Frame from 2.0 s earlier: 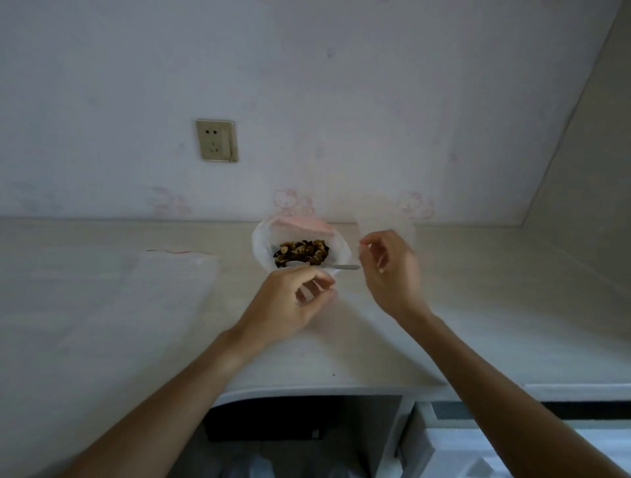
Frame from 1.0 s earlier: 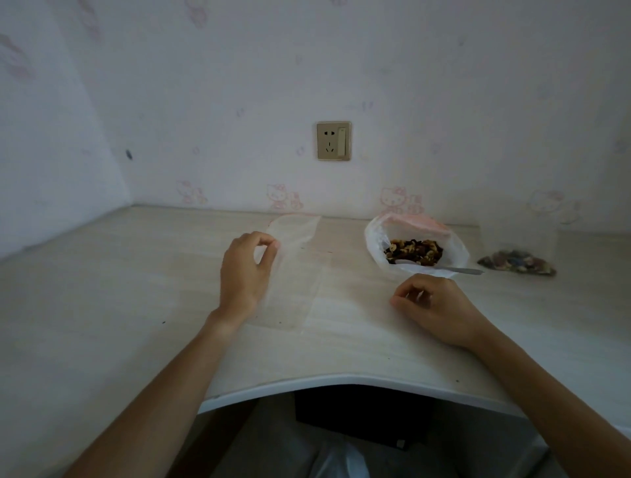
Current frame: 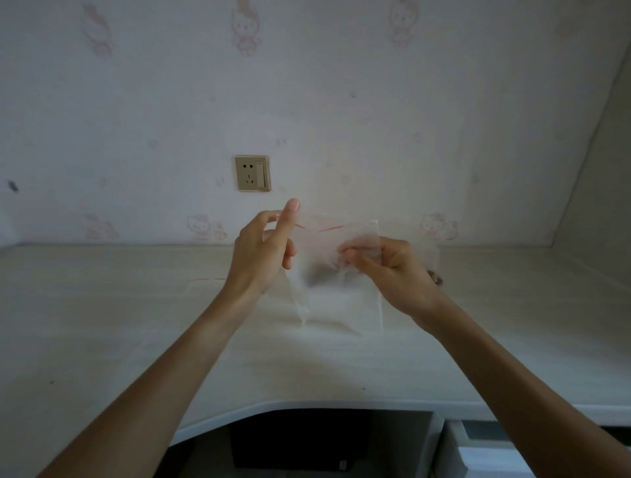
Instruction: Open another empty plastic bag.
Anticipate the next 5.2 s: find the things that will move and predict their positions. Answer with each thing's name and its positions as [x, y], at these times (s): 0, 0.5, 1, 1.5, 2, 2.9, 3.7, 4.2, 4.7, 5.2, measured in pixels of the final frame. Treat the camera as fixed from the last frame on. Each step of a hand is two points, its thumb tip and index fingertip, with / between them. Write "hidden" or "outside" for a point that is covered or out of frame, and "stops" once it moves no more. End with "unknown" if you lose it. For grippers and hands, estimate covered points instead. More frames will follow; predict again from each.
clear zip bag with red seal line: [335, 276] [332, 276] [326, 270] [329, 279] [330, 274] [328, 269] [327, 267] [331, 272] [331, 289] [328, 274]
left hand: [294, 201]/[296, 221] [301, 238]/[305, 241] [284, 241]/[275, 243] [295, 249]/[299, 247] [291, 264]/[278, 275] [306, 264]/[298, 270] [295, 264]/[284, 264] [301, 274]/[302, 269] [298, 276]/[307, 277] [320, 294]/[293, 295]
right hand: [351, 250]/[341, 253] [331, 249]/[336, 251] [362, 246]/[369, 257] [365, 244]/[364, 246] [366, 267]/[361, 270] [354, 265]/[356, 265] [361, 272]/[372, 271] [366, 277]/[353, 275] [367, 277]/[372, 282] [354, 286]/[353, 282]

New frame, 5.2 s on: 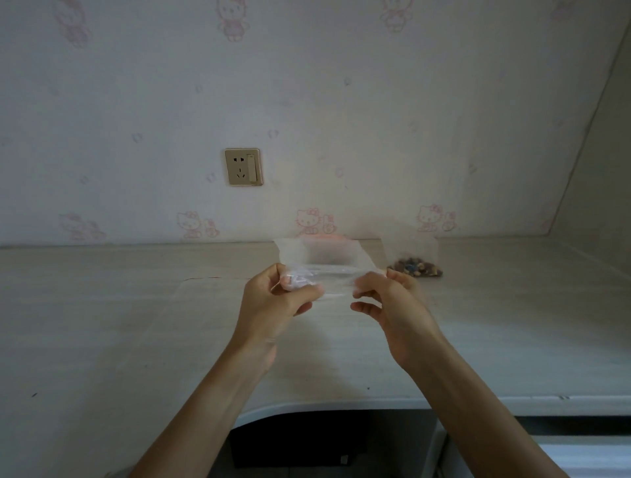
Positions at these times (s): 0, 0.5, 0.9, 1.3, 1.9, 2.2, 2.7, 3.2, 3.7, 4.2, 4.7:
clear zip bag with red seal line: [329, 270] [327, 271] [326, 272] [330, 273] [334, 284] [335, 291] [331, 289] [328, 288] [339, 299] [331, 310] [331, 327]
left hand: [319, 291]/[291, 294] [312, 283]/[292, 283] [321, 273]/[299, 277] [299, 286]/[285, 288] [305, 274]/[311, 271] [299, 278]/[294, 286] [331, 294]/[297, 299] [295, 286]/[287, 276] [297, 300]/[334, 301] [334, 333]/[325, 285] [332, 351]/[326, 320]
right hand: [355, 282]/[354, 278] [354, 275]/[359, 277] [358, 264]/[355, 274] [358, 282]/[358, 275] [361, 275]/[343, 273] [366, 278]/[361, 273] [347, 293]/[346, 290] [360, 282]/[363, 280] [365, 294]/[367, 286] [352, 291]/[327, 298] [351, 333]/[339, 318]

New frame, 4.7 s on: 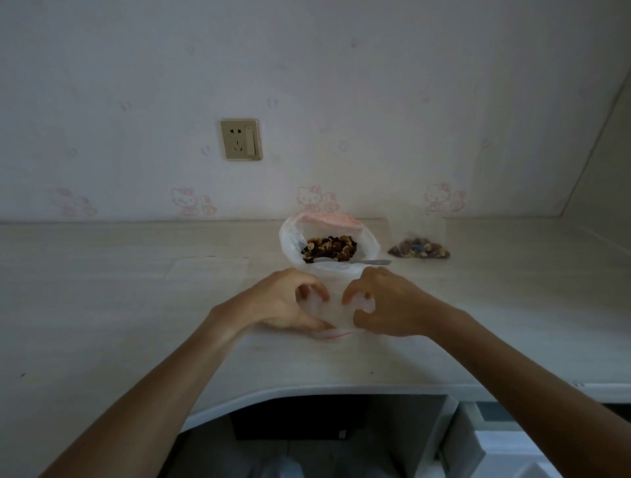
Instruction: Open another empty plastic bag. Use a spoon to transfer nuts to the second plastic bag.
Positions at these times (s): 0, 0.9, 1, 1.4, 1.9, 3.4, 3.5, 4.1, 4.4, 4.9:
clear zip bag with red seal line: [333, 309] [335, 293] [335, 293] [335, 293] [335, 293] [335, 293] [337, 295] [335, 289] [338, 287] [340, 287]
metal spoon: [353, 261] [353, 261] [353, 261] [344, 238] [359, 230] [356, 238] [356, 238] [358, 226] [369, 221] [366, 254]
left hand: [334, 334]/[328, 302] [287, 226]/[274, 227] [290, 225]/[278, 226] [300, 233]/[299, 243] [295, 231]/[295, 239] [321, 258]/[309, 279] [326, 266]/[314, 284] [309, 273]/[309, 279] [310, 275]/[309, 280] [310, 268]/[310, 273]
right hand: [353, 315]/[341, 300] [366, 240]/[380, 244] [363, 245]/[382, 250] [361, 243]/[357, 246] [390, 217]/[384, 232] [382, 239]/[370, 243] [383, 238]/[371, 242] [398, 227]/[385, 231] [418, 219]/[404, 224] [409, 259]/[390, 261]

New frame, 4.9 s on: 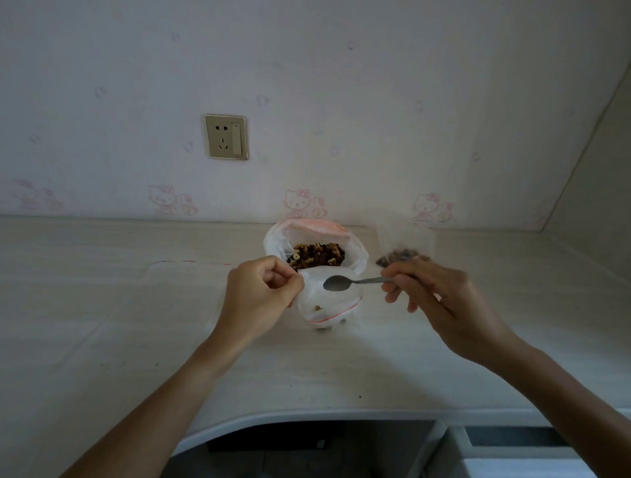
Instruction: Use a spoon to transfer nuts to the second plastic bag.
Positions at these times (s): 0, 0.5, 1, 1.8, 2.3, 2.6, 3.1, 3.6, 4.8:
metal spoon: [367, 281] [360, 243] [351, 245] [339, 252] [343, 249] [339, 249] [339, 248] [360, 239] [363, 248]
left hand: [297, 279]/[296, 286] [300, 269]/[287, 290] [285, 222]/[264, 227] [282, 238]/[290, 242] [281, 231]/[288, 234] [280, 231]/[287, 236] [290, 230]/[272, 225] [302, 257]/[290, 275] [307, 268]/[296, 279]
right hand: [403, 276]/[383, 277] [399, 228]/[384, 236] [374, 208]/[367, 226] [359, 232]/[349, 241] [365, 233]/[354, 239] [359, 234]/[347, 242] [363, 235]/[349, 242] [394, 221]/[380, 229] [398, 228]/[383, 238]

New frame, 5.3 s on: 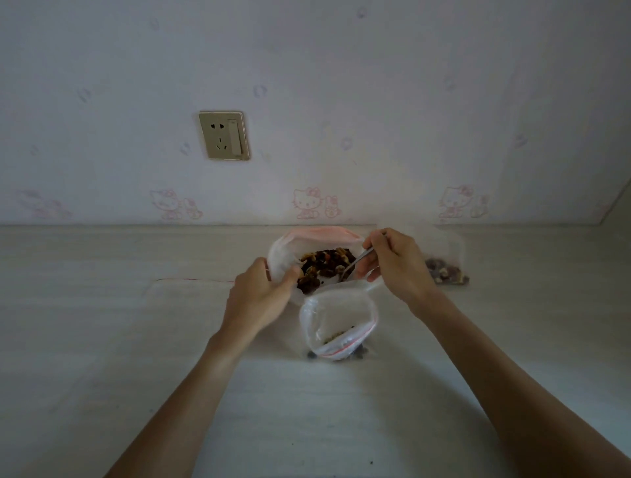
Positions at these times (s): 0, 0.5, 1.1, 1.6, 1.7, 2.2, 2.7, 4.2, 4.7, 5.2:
metal spoon: [359, 259] [350, 268] [341, 267] [351, 260] [352, 260] [378, 290] [367, 312] [348, 271] [341, 270] [340, 268]
left hand: [297, 264]/[281, 277] [293, 265]/[294, 262] [287, 260]/[287, 261] [287, 256]/[265, 262] [283, 260]/[258, 267] [307, 300]/[308, 311] [296, 310]/[298, 322] [307, 282]/[291, 262] [287, 253]/[287, 267] [287, 251]/[287, 266]
right hand: [376, 234]/[364, 250] [365, 250]/[354, 265] [371, 252]/[356, 264] [382, 247]/[368, 256] [385, 247]/[371, 257] [417, 260]/[400, 278] [397, 291]/[380, 299] [368, 248]/[359, 264] [364, 247]/[355, 264] [357, 246]/[346, 261]

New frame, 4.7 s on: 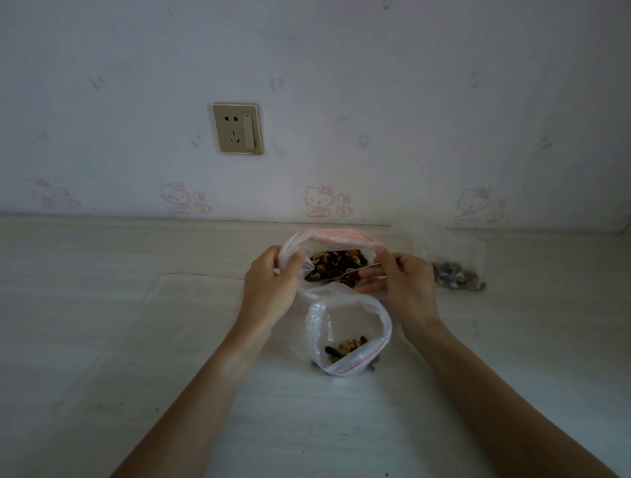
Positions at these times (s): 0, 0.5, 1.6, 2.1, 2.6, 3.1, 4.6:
metal spoon: [354, 271] [353, 269] [341, 264] [350, 261] [372, 259] [397, 300] [346, 273]
left hand: [300, 251]/[299, 265] [300, 249]/[299, 265] [300, 244]/[310, 252] [287, 242]/[296, 250] [290, 258]/[271, 249] [323, 307]/[321, 313] [291, 260]/[294, 260]
right hand: [379, 248]/[369, 265] [372, 246]/[360, 261] [363, 250]/[352, 257] [372, 250]/[360, 257] [400, 245]/[386, 255] [437, 271]/[422, 285] [360, 248]/[352, 265]

